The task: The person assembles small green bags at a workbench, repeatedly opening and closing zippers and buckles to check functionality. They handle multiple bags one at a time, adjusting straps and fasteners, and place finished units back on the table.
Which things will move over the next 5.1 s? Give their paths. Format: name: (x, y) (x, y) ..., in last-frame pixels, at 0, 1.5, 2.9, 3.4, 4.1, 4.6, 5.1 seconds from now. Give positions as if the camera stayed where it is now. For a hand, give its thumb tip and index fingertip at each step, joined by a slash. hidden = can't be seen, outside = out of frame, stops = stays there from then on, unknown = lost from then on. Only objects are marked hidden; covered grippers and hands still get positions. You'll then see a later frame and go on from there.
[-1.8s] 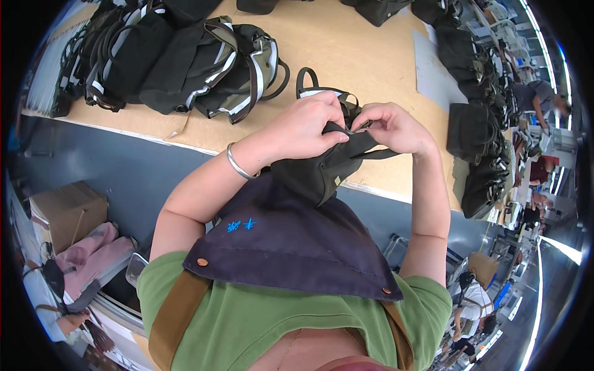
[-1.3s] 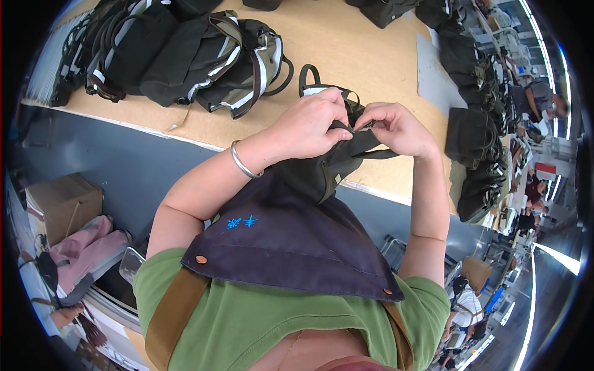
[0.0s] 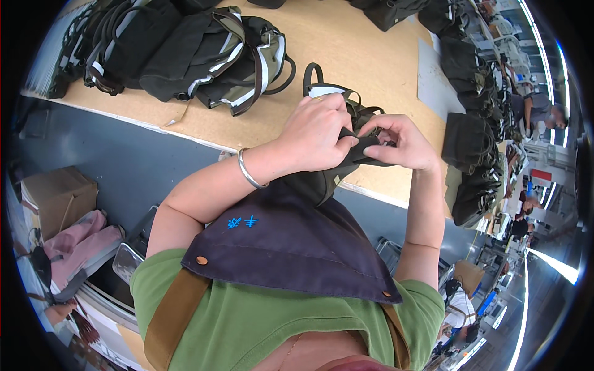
dark green tote bag with handles: (327, 158) (332, 159) (337, 153) (339, 152) (336, 156) stops
left hand: (349, 143)/(344, 134) (353, 146)/(351, 131) (355, 127)/(346, 125) (358, 131)/(348, 129) (353, 147)/(353, 138) (360, 149)/(355, 136) (363, 150)/(355, 140)
right hand: (368, 145)/(362, 140) (368, 132)/(361, 126) (370, 126)/(364, 122) (371, 128)/(367, 125) (373, 133)/(373, 127) (370, 137)/(370, 131) (369, 139)/(370, 132)

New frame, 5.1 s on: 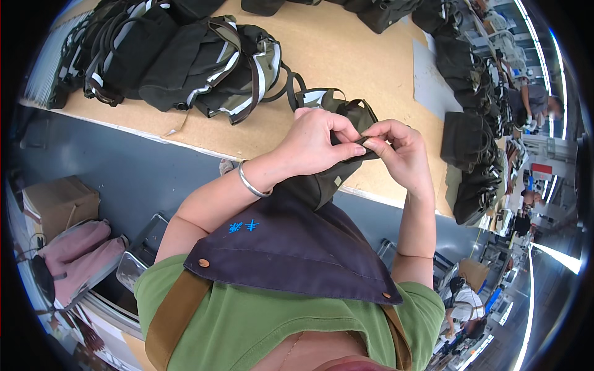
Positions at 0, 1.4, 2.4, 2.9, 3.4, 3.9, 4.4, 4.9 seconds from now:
dark green tote bag with handles: (332, 163) (332, 149) (336, 123) (332, 120) (347, 159) stops
left hand: (359, 154)/(352, 145) (303, 122)/(318, 116) (317, 144)/(326, 134) (315, 158)/(320, 152) (353, 143)/(356, 131) (357, 148)/(358, 133) stops
right hand: (365, 143)/(366, 136) (365, 164)/(374, 155) (335, 153)/(337, 148) (340, 144)/(340, 142) (368, 150)/(364, 148) (373, 158)/(368, 154) (375, 162)/(371, 159) (373, 163)/(368, 160)

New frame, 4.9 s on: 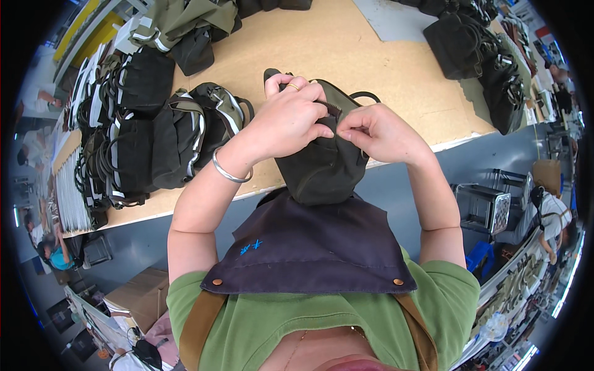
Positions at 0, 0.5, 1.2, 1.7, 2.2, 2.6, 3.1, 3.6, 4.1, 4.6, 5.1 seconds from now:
dark green tote bag with handles: (321, 152) (321, 152) (323, 154) (322, 151) (321, 152) (323, 152) (329, 152) (331, 152) (330, 149) (324, 150) (307, 148)
left hand: (325, 136)/(317, 121) (326, 137)/(321, 121) (325, 136)/(318, 125) (328, 124)/(321, 121) (330, 126)/(319, 123) (329, 123)/(319, 122) (321, 123)/(323, 121) (318, 124)/(320, 123) (322, 124)/(325, 119) (327, 125)/(325, 124) (288, 120)/(284, 116)
right hand: (349, 136)/(343, 136) (350, 140)/(343, 138) (340, 145)/(347, 144) (344, 125)/(341, 123) (342, 128)/(339, 127) (342, 129)/(339, 126) (332, 143)/(337, 136) (328, 141)/(335, 139) (328, 135)/(334, 138) (330, 143)/(337, 135) (340, 158)/(341, 135)

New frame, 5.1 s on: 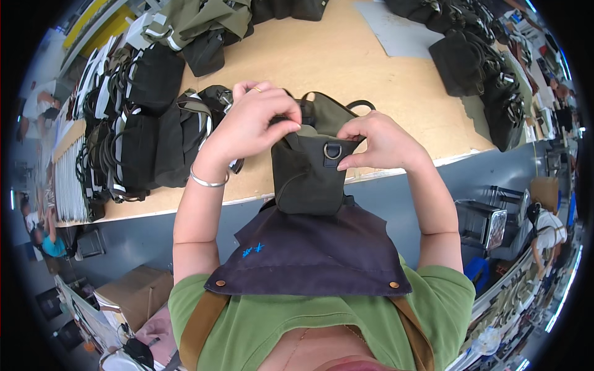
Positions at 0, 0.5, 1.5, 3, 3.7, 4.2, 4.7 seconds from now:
dark green tote bag with handles: (314, 156) (308, 163) (316, 166) (320, 133) (319, 154) stops
left hand: (297, 128)/(294, 123) (308, 157)/(303, 150) (319, 168)/(323, 161) (304, 151)/(312, 144) (324, 157)/(326, 152) (329, 170)/(332, 163) (329, 161)/(328, 157)
right hand: (345, 167)/(346, 145) (338, 155)/(334, 150) (342, 162)/(342, 166) (358, 160)/(345, 155) (349, 159)/(346, 160) (351, 165)/(346, 166) (355, 160)/(345, 157)

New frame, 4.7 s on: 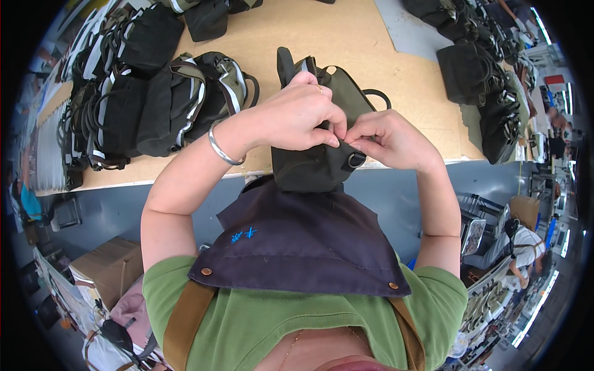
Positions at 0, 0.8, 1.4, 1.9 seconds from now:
dark green tote bag with handles: (317, 135) (313, 126) (293, 106) (382, 78)
left hand: (330, 144)/(330, 140) (308, 152)/(311, 151) (242, 107)/(235, 98) (297, 140)/(295, 126)
right hand: (356, 147)/(347, 142) (338, 153)/(333, 149) (347, 111)/(361, 98) (411, 61)/(411, 60)

